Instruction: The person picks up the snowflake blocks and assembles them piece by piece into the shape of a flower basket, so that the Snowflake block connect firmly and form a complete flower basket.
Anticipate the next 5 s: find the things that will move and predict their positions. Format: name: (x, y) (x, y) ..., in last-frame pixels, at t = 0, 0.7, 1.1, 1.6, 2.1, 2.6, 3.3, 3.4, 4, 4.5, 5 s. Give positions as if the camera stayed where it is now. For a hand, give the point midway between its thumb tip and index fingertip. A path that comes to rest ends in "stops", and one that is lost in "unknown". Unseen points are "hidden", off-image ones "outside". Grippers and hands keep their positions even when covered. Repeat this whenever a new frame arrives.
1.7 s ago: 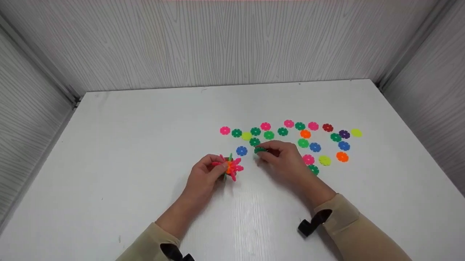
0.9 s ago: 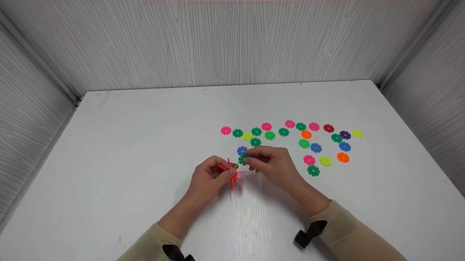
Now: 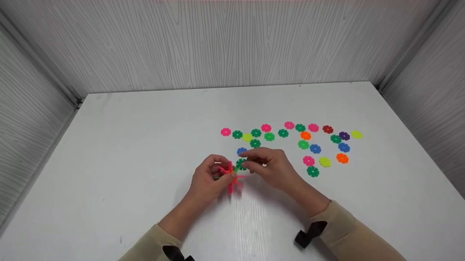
dark green snowflake block: (242, 165) (232, 160) (231, 160) (228, 158) (227, 159) (228, 161) (229, 164) (228, 165) (221, 167) stops
blue snowflake block: (242, 152) (242, 152) (245, 157) (252, 160) (243, 159) (243, 161) (240, 164) (239, 164) (234, 163) stops
dark green snowflake block: (255, 144) (255, 144) (255, 144) (255, 144) (255, 144) (255, 144) (255, 144) (255, 144) (255, 144) (255, 148) (257, 156)
right hand: (238, 159) (241, 149) (238, 153) (243, 158) (240, 154) (238, 156) (236, 159) (236, 159) (251, 143) (250, 143) (249, 154)

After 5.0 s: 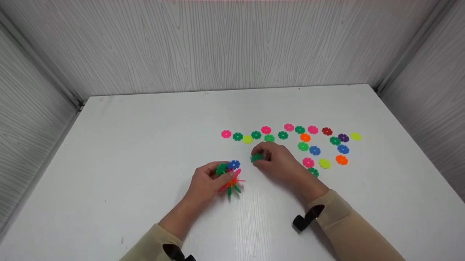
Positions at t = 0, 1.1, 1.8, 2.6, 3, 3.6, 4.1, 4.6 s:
dark green snowflake block: (222, 169) (218, 173) (219, 173) (219, 178) (218, 177) (213, 175) stops
blue snowflake block: (234, 165) (230, 166) (232, 168) (226, 171) (225, 170) (221, 169) stops
dark green snowflake block: (257, 157) (245, 164) (242, 166) (236, 167) (236, 167) (231, 164) stops
pink snowflake block: (226, 134) (226, 134) (226, 134) (226, 134) (226, 134) (226, 134) (235, 138) (252, 155)
right hand: (250, 156) (237, 161) (234, 165) (247, 143) (227, 130) (221, 130) (229, 137) (246, 156)

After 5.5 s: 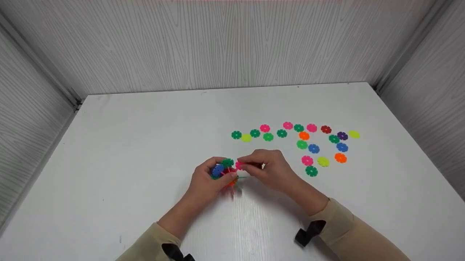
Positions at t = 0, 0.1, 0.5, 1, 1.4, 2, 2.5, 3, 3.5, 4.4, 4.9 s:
snowflake block assembly with orange hub: (230, 178) (230, 178) (231, 179) (236, 185) (236, 183) (235, 183) (235, 182) (232, 176) (230, 176) (229, 177) (237, 189)
dark green snowflake block: hidden hidden hidden (226, 195) (225, 194) (225, 194) (224, 193) (222, 189) (224, 192) (222, 192) (240, 206)
blue snowflake block: (218, 170) (218, 170) (219, 170) (223, 178) (221, 178) (220, 177) (219, 177) (215, 175) (217, 176) (215, 175) (229, 201)
dark green snowflake block: (227, 163) (228, 164) (228, 164) (227, 171) (226, 169) (225, 170) (224, 168) (220, 166) (219, 168) (218, 167) (221, 180)
pink snowflake block: (240, 165) (240, 165) (239, 166) (239, 169) (238, 167) (237, 166) (236, 165) (231, 160) (231, 164) (229, 162) (226, 176)
dark green snowflake block: (236, 135) (236, 135) (236, 135) (236, 135) (236, 135) (237, 138) (246, 149) (245, 163) (244, 163) (240, 165) (236, 171)
right hand: (236, 161) (236, 162) (235, 161) (238, 159) (239, 131) (232, 133) (242, 145) (244, 157) (240, 158) (238, 160) (236, 162)

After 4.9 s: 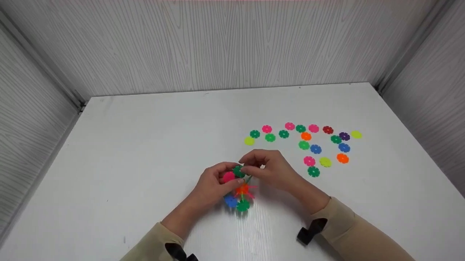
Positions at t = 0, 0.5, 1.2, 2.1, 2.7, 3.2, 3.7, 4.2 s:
dark green snowflake block: (243, 206) (245, 203) (245, 202) (245, 198) (246, 195) (247, 193) (243, 197) (242, 198)
dark green snowflake block: (223, 181) (225, 195) (226, 195) (224, 193) (226, 192) (228, 193) (224, 192) hidden
yellow snowflake block: (249, 141) (249, 141) (249, 142) (252, 158) (245, 164) stops
right hand: (238, 163) (253, 130) (245, 138) (247, 151) (242, 158) stops

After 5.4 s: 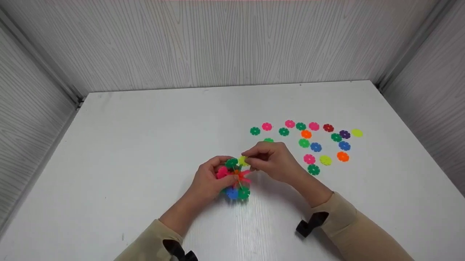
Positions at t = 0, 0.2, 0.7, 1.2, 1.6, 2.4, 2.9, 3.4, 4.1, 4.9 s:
dark green snowflake block: (243, 194) (243, 195) (241, 196) (248, 194) (249, 187) (250, 181) (250, 179) (250, 182) (248, 184) (254, 181)
blue snowflake block: (232, 194) (231, 195) (229, 195) (236, 197) (239, 192) (243, 189) (244, 188) (242, 191) (241, 192) (249, 192)
dark green snowflake block: hidden hidden hidden (226, 194) (228, 192) (231, 191) (231, 191) (231, 193) (229, 193) (238, 197)
pink snowflake block: (222, 172) (221, 172) (221, 172) (220, 176) (218, 174) (223, 186) (224, 185) hidden hidden (228, 192)
dark green snowflake block: (231, 164) (231, 165) (231, 166) (228, 168) (224, 167) (221, 168) (221, 168) (221, 169) (220, 170) (220, 174)
yellow snowflake block: (243, 161) (242, 162) (240, 165) (239, 164) (234, 161) (230, 160) (229, 160) (229, 161) (229, 162) (227, 167)
dark green snowflake block: (255, 130) (255, 130) (255, 130) (255, 130) (255, 130) (258, 138) (246, 154) (242, 157) (241, 161) (239, 163)
right hand: (240, 155) (239, 157) (237, 160) (240, 155) (253, 127) (250, 138) (241, 154) (237, 155) (236, 158) (239, 154)

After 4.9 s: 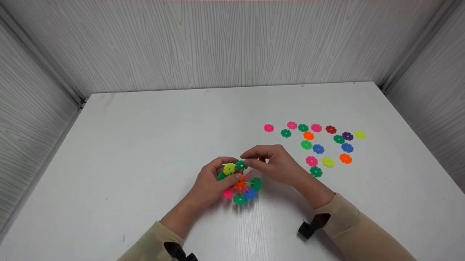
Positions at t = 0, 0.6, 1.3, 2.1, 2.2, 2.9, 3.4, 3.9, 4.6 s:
snowflake block assembly with orange hub: (240, 183) (237, 180) (236, 179) (236, 176) (236, 176) (234, 178) (237, 170) (251, 164) (253, 165)
dark green snowflake block: (256, 183) (254, 178) (252, 175) (251, 172) (251, 172) (249, 176) (250, 169) hidden hidden
blue snowflake block: (251, 194) (249, 189) (248, 186) (247, 184) (247, 184) (244, 187) (244, 178) hidden hidden
dark green snowflake block: (240, 199) (239, 196) (239, 193) (239, 191) (239, 191) (236, 194) (235, 184) hidden hidden
pink snowflake block: (229, 194) (227, 191) (227, 191) (226, 189) (226, 189) (224, 191) (226, 183) hidden hidden
dark green snowflake block: (222, 176) (219, 175) (218, 175) (216, 173) (216, 173) (216, 172) (222, 165) hidden hidden
yellow snowflake block: (229, 169) (226, 166) (224, 166) (222, 164) (222, 164) (223, 164) (230, 156) (258, 166) (263, 168)
dark green snowflake block: (240, 165) (239, 162) (235, 161) (233, 158) (233, 159) (234, 160) (240, 153) (262, 155) (263, 154)
light green snowflake block: hidden (273, 150) (264, 147) (245, 160) (245, 160) (243, 164) (248, 156) (244, 152) (245, 153)
left hand: (236, 165) (234, 163) (233, 162) (232, 160) (232, 160) (232, 162) (230, 156) (227, 154) (238, 160)
right hand: (241, 155) (269, 144) (258, 145) (243, 155) (242, 157) (240, 161) (244, 157) (253, 148) (253, 149)

